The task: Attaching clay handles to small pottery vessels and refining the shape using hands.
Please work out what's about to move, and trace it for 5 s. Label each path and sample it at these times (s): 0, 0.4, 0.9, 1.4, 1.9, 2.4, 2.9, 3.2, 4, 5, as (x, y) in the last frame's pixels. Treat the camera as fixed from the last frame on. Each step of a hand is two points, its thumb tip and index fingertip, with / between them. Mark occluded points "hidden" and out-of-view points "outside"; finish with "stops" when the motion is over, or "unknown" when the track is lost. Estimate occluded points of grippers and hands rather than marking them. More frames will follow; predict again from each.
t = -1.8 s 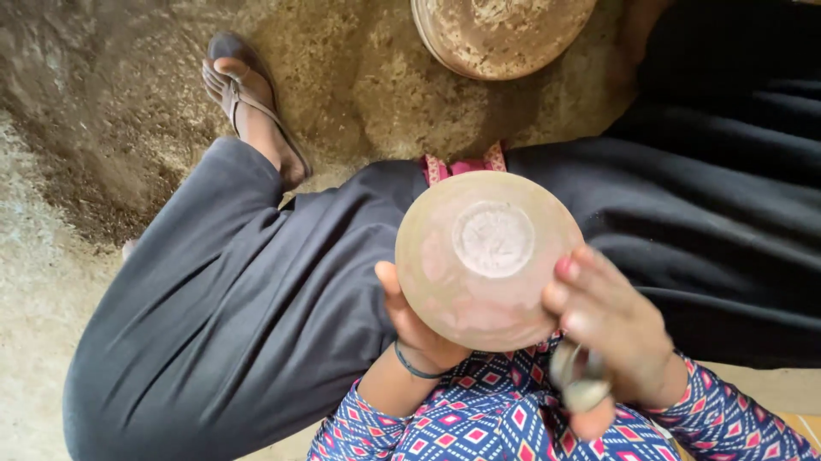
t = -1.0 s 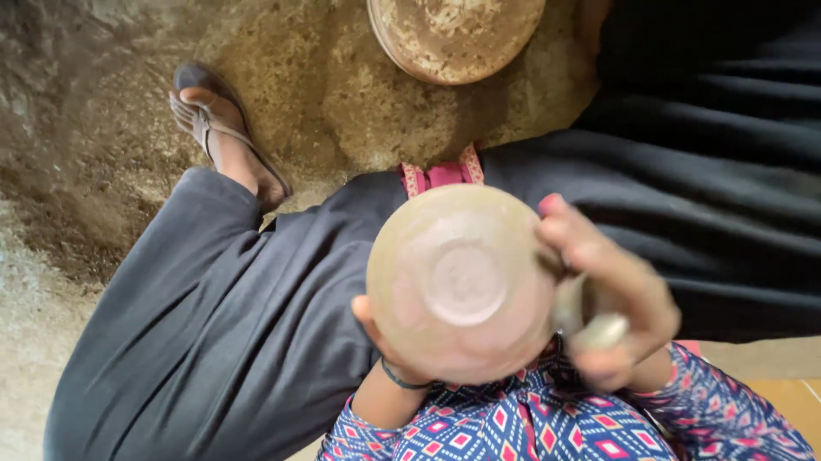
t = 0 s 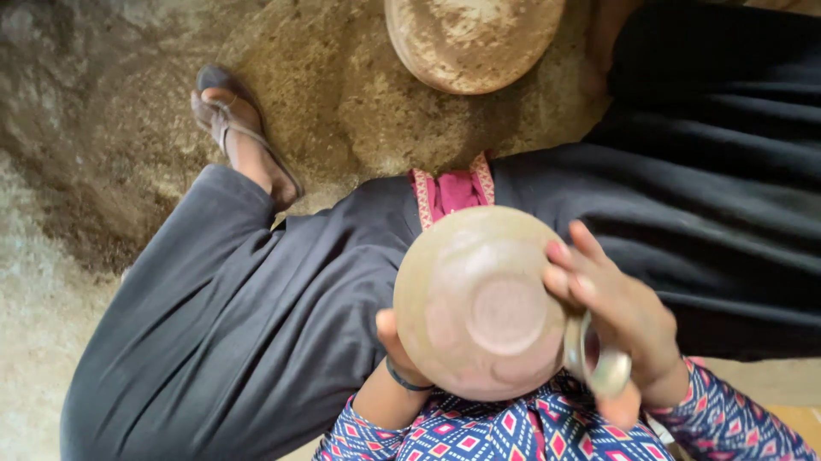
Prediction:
small grey clay pot: (485, 302) (479, 276) (471, 263) (481, 264) (468, 255) (475, 273) (472, 262) (466, 262) (466, 272) (478, 279)
clay-coated ring scraper: (597, 355) (553, 325) (549, 333) (487, 193) (545, 299) (529, 275) (498, 317) (491, 310) (522, 311) (552, 308)
left hand: (377, 299)/(491, 236) (445, 333)/(490, 274) (391, 268)/(469, 224) (531, 342)/(526, 318) (430, 310)/(494, 274) (474, 292)/(502, 286) (460, 290)/(500, 304) (451, 283)/(499, 287) (427, 325)/(503, 294) (526, 362)/(514, 307)
right hand: (611, 378)/(576, 269) (529, 373)/(502, 271) (538, 377)/(541, 278) (500, 190)/(464, 186) (506, 341)/(488, 272) (538, 303)/(519, 213) (465, 353)/(475, 273) (466, 336)/(466, 263) (501, 338)/(490, 260) (517, 345)/(512, 264)

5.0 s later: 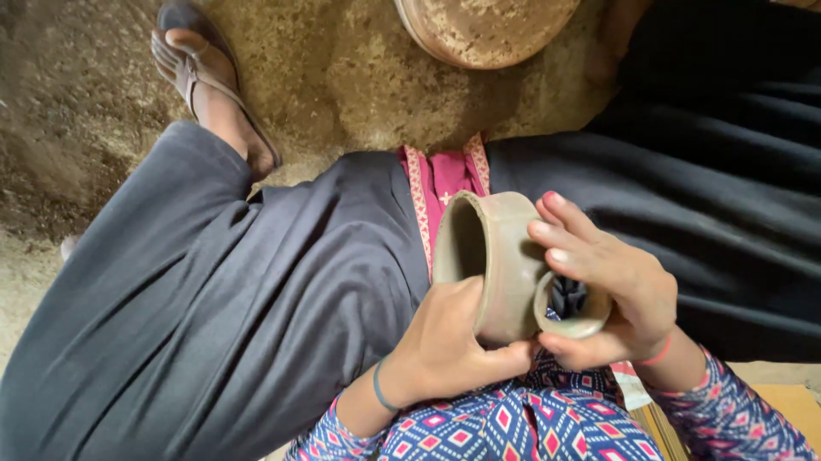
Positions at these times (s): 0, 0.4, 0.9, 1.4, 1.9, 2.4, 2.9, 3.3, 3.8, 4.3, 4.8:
small grey clay pot: (490, 266) (485, 263) (517, 283) (519, 265) (490, 255) (506, 274) (491, 258) (496, 259) (496, 266) (492, 267) (513, 288)
clay-coated ring scraper: (572, 303) (560, 306) (584, 219) (611, 266) (537, 302) (590, 200) (514, 332) (531, 337) (525, 315) (525, 316) (587, 205)
left hand: (528, 355)/(521, 298) (526, 339)/(517, 281) (531, 367)/(504, 342) (515, 327)/(523, 312) (440, 322)/(528, 269) (496, 343)/(523, 308) (469, 334)/(523, 287) (460, 322)/(521, 308) (483, 289)/(518, 309) (476, 302)/(514, 316) (520, 376)/(495, 356)
right hand: (526, 338)/(539, 254) (521, 329)/(526, 256) (570, 304)/(548, 223) (611, 285)/(597, 194) (506, 325)/(526, 255) (568, 222)/(561, 182) (495, 367)/(527, 283) (506, 377)/(517, 281) (495, 341)/(495, 262) (507, 366)/(505, 264) (622, 226)/(559, 185)

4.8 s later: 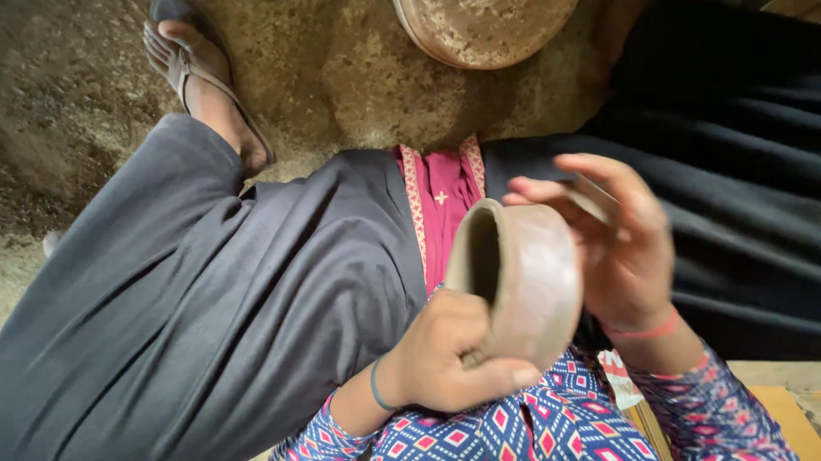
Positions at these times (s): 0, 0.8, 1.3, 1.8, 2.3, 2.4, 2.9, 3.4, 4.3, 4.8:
small grey clay pot: (514, 282) (476, 248) (474, 242) (499, 260) (519, 270) (520, 269) (483, 255) (520, 267) (480, 228) (488, 223)
clay-coated ring scraper: (593, 200) (532, 294) (537, 248) (519, 382) (557, 184) (577, 194) (529, 342) (566, 184) (534, 265) (512, 287)
left hand: (522, 368)/(493, 351) (496, 345)/(495, 286) (482, 304)/(490, 284) (419, 258)/(522, 233) (537, 341)/(507, 332) (536, 335)/(514, 326) (449, 273)/(507, 255) (519, 305)/(525, 287) (468, 257)/(489, 290) (461, 256)/(523, 261)
right hand: (629, 219)/(564, 181) (487, 303)/(523, 243) (496, 259)/(526, 197) (496, 397)/(503, 322) (592, 166)/(528, 161) (611, 189)/(549, 158) (507, 370)/(505, 278) (603, 161)/(541, 134) (506, 286)/(511, 204) (491, 338)/(494, 227)

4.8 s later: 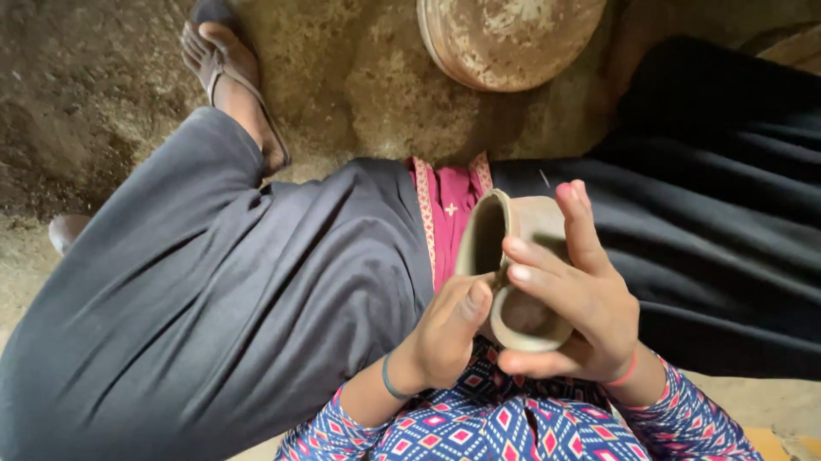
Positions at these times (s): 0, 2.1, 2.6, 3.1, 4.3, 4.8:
small grey clay pot: (507, 254) (550, 183) (529, 178) (543, 220) (460, 264) (499, 289)
clay-coated ring scraper: (531, 316) hidden hidden (589, 308) (520, 292) (543, 236)
left hand: (483, 283)/(533, 293) (585, 219)/(597, 196) (564, 225)/(580, 184) (483, 206)/(516, 218) (481, 372)/(483, 324) (535, 436)/(488, 359)

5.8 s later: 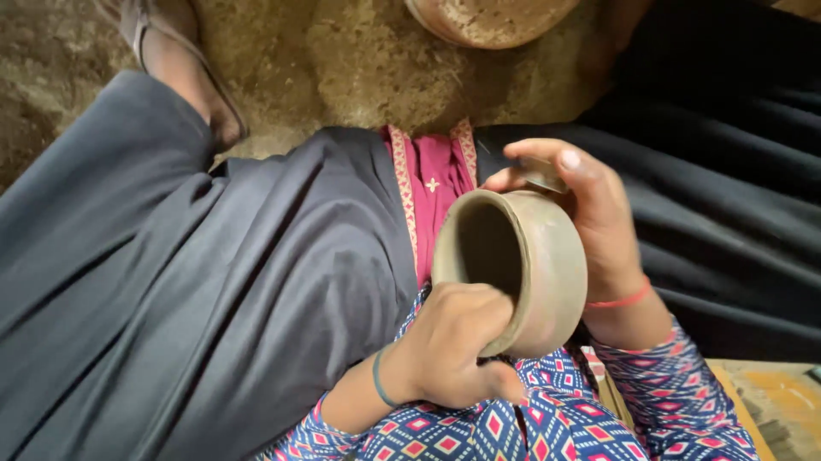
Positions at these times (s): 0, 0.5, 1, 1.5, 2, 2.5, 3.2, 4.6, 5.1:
small grey clay pot: (511, 273) (503, 243) (510, 260) (513, 273) (555, 284) (547, 256) (572, 292) (451, 19) (484, 28)
clay-coated ring scraper: (541, 174) (518, 389) (527, 333) (612, 361) (570, 200) (603, 375) (625, 198) hidden outside
round clay-stained basin: (493, 8) (493, 8) (493, 8) (493, 8) (493, 8) (493, 8) (493, 8) outside outside
left hand: (524, 398)/(488, 336) (446, 286)/(529, 261) (478, 269)/(542, 246) (469, 249)/(513, 262) (556, 377)/(520, 355) (521, 272)/(529, 295) (587, 383)/(559, 356) (504, 45)/(481, 41) (522, 71)/(518, 69)
right hand: (559, 163)/(513, 154) (501, 437)/(513, 327) (482, 373)/(526, 279) (579, 366)/(617, 294) (607, 181)/(539, 184) (555, 374)/(559, 299) (682, 183)/(597, 167) outside outside

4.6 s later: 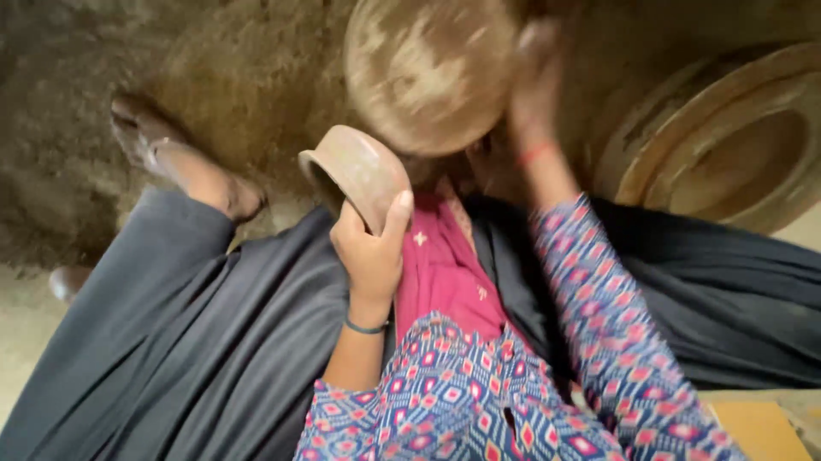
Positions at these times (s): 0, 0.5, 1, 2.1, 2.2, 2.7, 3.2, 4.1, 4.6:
small grey clay pot: (358, 177) (403, 149) (403, 155) (409, 140) (411, 135) (411, 149) (406, 155) (394, 149) (402, 150)
clay-coated ring scraper: hidden (465, 124) (416, 113) (466, 117) (468, 118) (375, 120) (384, 114) (400, 105) hidden
round clay-stained basin: (432, 67) (379, 102) stops
left hand: (404, 193)/(389, 185) (447, 173)/(442, 172) (464, 179)/(460, 182) (449, 152)/(442, 138) (455, 145)/(450, 131) (471, 178)/(475, 171) (436, 176)/(418, 148) (453, 170)/(454, 161) (464, 171)/(459, 159)
right hand: (529, 43)/(534, 30) (491, 120)/(461, 91) (428, 108)/(393, 88) (487, 107)/(447, 87) (488, 119)/(457, 89) (383, 113)/(360, 110) (346, 126)/(341, 126) (413, 98)/(381, 89) (350, 195)/(344, 194)

